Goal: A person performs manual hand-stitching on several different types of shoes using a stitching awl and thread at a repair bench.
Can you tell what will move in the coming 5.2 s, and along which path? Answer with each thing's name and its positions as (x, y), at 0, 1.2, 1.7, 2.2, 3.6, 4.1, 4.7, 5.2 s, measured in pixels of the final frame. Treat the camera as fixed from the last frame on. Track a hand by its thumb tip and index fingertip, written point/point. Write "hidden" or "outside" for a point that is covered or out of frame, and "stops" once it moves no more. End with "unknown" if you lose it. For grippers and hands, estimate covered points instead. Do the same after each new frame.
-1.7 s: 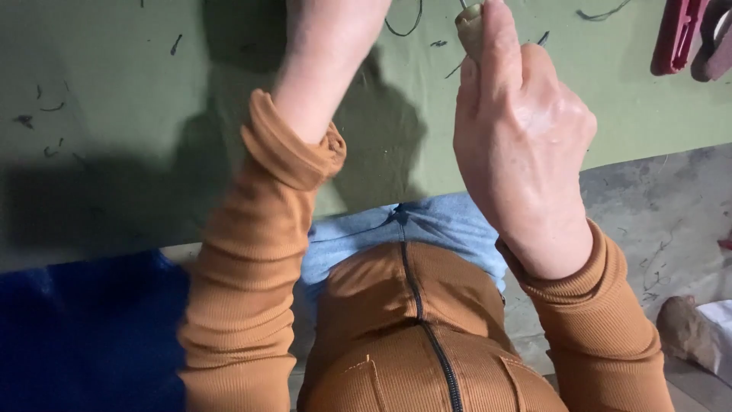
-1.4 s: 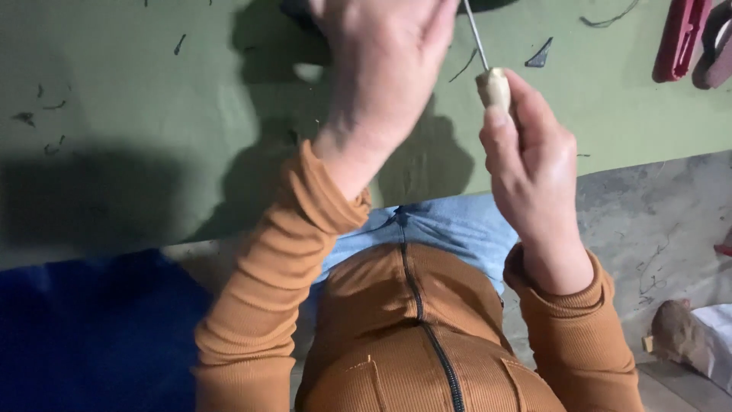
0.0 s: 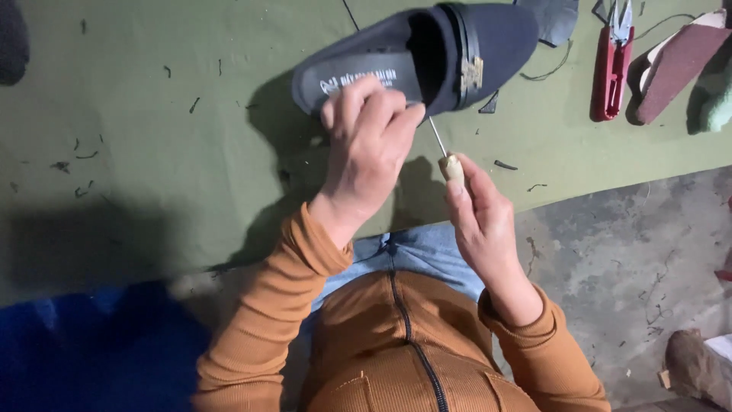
dark navy loafer with metal buckle: (423, 57) (432, 79) (437, 30) (437, 34) hidden (403, 32) (423, 45) (431, 32)
wooden-handled stitching awl: (450, 166) (457, 179) (456, 106) (460, 122) hidden hidden (435, 78) (445, 114)
left hand: (406, 99)/(415, 117) (407, 101)/(411, 109) (404, 31)/(401, 9) (404, 31)/(402, 17) unknown
right hand: (451, 180)/(445, 155) (460, 193)/(449, 170) (466, 128)/(464, 91) (475, 143)/(469, 108) unknown

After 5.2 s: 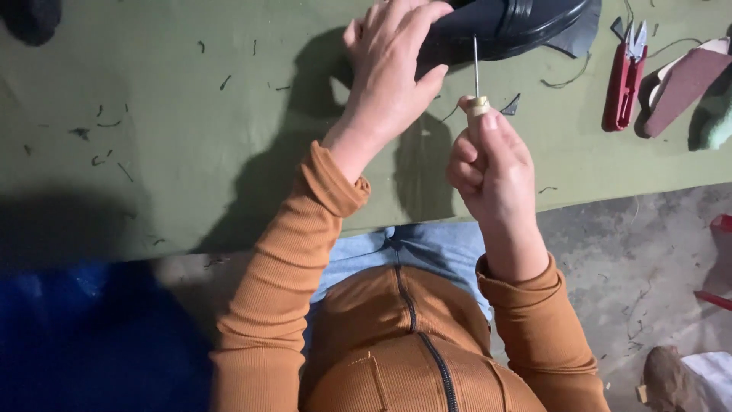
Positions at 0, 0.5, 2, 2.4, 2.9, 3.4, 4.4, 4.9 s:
dark navy loafer with metal buckle: (469, 29) (487, 21) (495, 19) (500, 21) (497, 7) (493, 7) outside outside
wooden-handled stitching awl: (478, 106) (497, 110) (501, 123) (506, 128) (490, 119) (480, 120) (477, 103) (485, 89)
left hand: (440, 69)/(444, 13) (458, 46)/(455, 25) (463, 54)/(486, 64) (472, 50)/(492, 67) (461, 43)/(486, 55) (448, 41)/(484, 46) (449, 34)/(472, 33) (447, 37)/(472, 34)
right hand: (485, 114)/(459, 106) (495, 122)/(499, 102) (501, 137)/(507, 109) (508, 136)/(496, 118) (493, 130)/(482, 112) (472, 135)/(487, 110) (472, 122)/(491, 93) (491, 100)/(478, 85)

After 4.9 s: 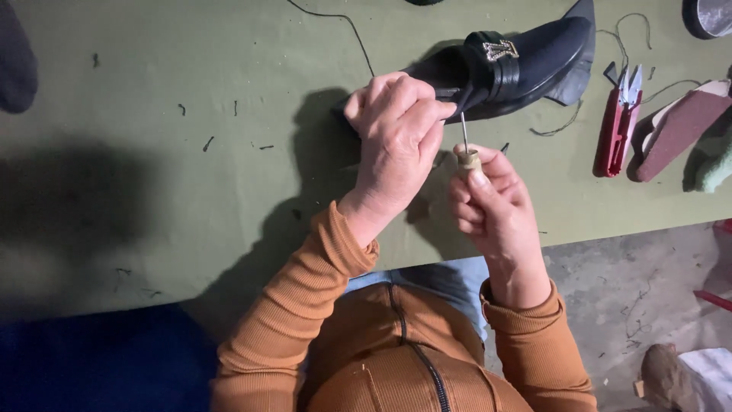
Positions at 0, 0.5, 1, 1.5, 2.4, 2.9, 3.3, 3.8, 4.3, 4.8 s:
dark navy loafer with metal buckle: (467, 78) (465, 81) (471, 92) (484, 119) (473, 113) (449, 102) (450, 114) (448, 113) (448, 102) (450, 91)
wooden-handled stitching awl: (468, 159) (467, 155) (468, 151) (477, 185) (456, 171) (441, 163) (451, 175) (451, 181) (442, 164) (434, 158)
left hand: (427, 110)/(452, 113) (431, 117)/(451, 124) (444, 120)/(459, 129) (478, 161)/(479, 168) (442, 147)/(451, 149) (435, 146)/(432, 136) (434, 143)/(432, 137) (429, 143)/(434, 150) (439, 141)/(439, 142) (437, 130)/(439, 135)
right hand: (474, 172)/(461, 152) (462, 166)/(473, 142) (474, 163)/(456, 157) (480, 204)/(470, 188) (472, 188)/(459, 187) (456, 173)/(438, 175) (453, 192)/(446, 177) (456, 195)/(438, 180) (444, 180)/(454, 156) (437, 172)/(455, 145)

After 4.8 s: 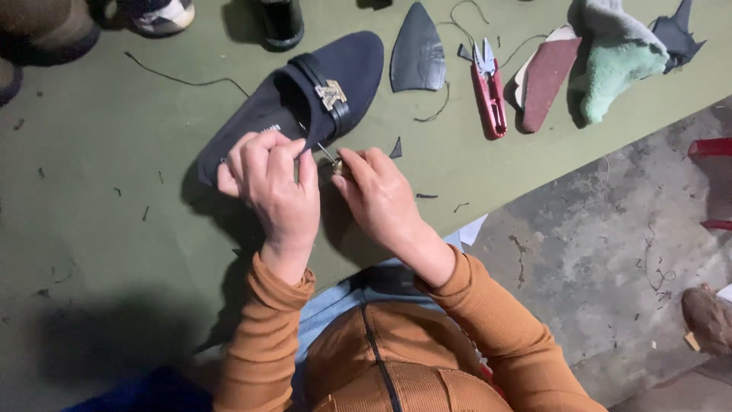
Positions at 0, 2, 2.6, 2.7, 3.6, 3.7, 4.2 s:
dark navy loafer with metal buckle: (295, 108) (293, 105) (292, 108) (290, 106) (275, 102) (274, 99) (269, 96)
folded maroon sandpaper: (546, 78) (546, 78) (546, 78) (548, 77) (479, 140) (467, 145) (393, 102)
loose length of dark thread: (522, 44) (522, 44) (522, 44) (522, 44) (398, 167) (387, 167) (323, 130)
left hand: (301, 141)/(302, 144) (296, 137)/(292, 136) (300, 147)/(293, 140) (299, 148)/(291, 140) (266, 138)/(261, 122) (262, 134)/(257, 118) (255, 132)/(250, 114)

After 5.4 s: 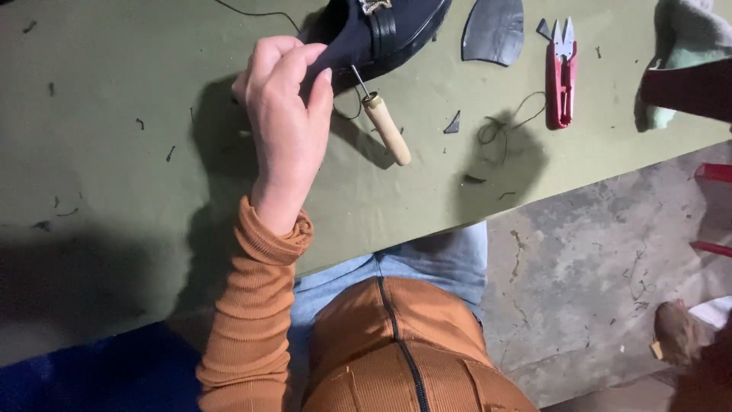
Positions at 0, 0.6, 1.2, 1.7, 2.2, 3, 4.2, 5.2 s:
dark navy loafer with metal buckle: (349, 40) (346, 39) (343, 40) (353, 52) (372, 74) (364, 40) (331, 35) (298, 76)
wooden-handled stitching awl: (381, 119) (381, 119) (381, 119) (381, 119) (381, 119) (381, 119) (381, 119) (360, 156)
folded maroon sandpaper: (692, 89) (492, 48) (417, 109) (453, 83) outside (426, 135) (640, 23) (580, 60)
left hand: (323, 79)/(326, 56) (320, 76)/(323, 57) (322, 77)/(321, 58) (342, 99)/(347, 82) (358, 115)/(375, 118) (337, 85)/(345, 69) (309, 85)/(315, 70) (291, 118)/(294, 107)
right hand: (671, 134)/(668, 144) (491, 76)/(484, 26) (460, 129)/(433, 96) (486, 107)/(463, 73) (507, 38)/(487, 9) (474, 137)/(443, 102) (621, 75)/(638, 37) (352, 162)/(340, 143)

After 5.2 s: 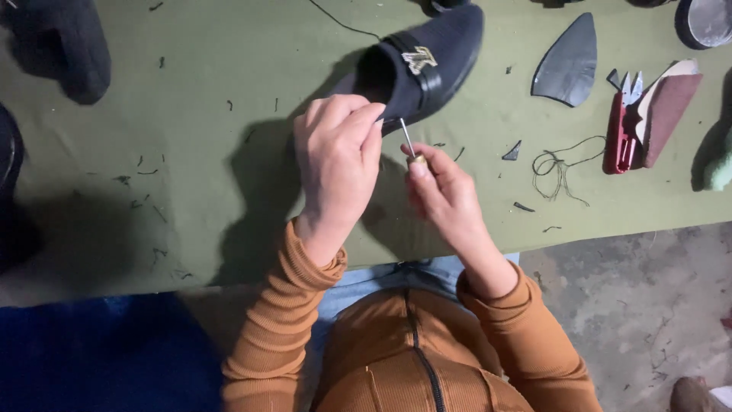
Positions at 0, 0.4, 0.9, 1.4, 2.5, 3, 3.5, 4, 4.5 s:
dark navy loafer with metal buckle: (391, 80) (432, 97) (443, 114) (444, 123) (512, 161) (452, 98) (373, 65) (462, 85) (443, 99)
wooden-handled stitching awl: (416, 164) (445, 176) (459, 202) (456, 206) (518, 221) (544, 142) (609, 150) (539, 177) (498, 160)
left hand: (375, 117)/(381, 107) (414, 113)/(420, 107) (442, 159)/(449, 156) (444, 173)/(448, 171) (454, 170)/(461, 143) (339, 147)/(331, 113) (441, 43)/(430, 37) (396, 65)/(416, 52) (365, 76)/(377, 53)
right hand: (415, 167)/(406, 148) (455, 178)/(428, 163) (458, 206)/(446, 189) (456, 212)/(444, 195) (524, 228)/(512, 207) (566, 138)/(540, 110) (659, 92)/(616, 132) (575, 169)/(530, 135) (510, 149)/(483, 135)

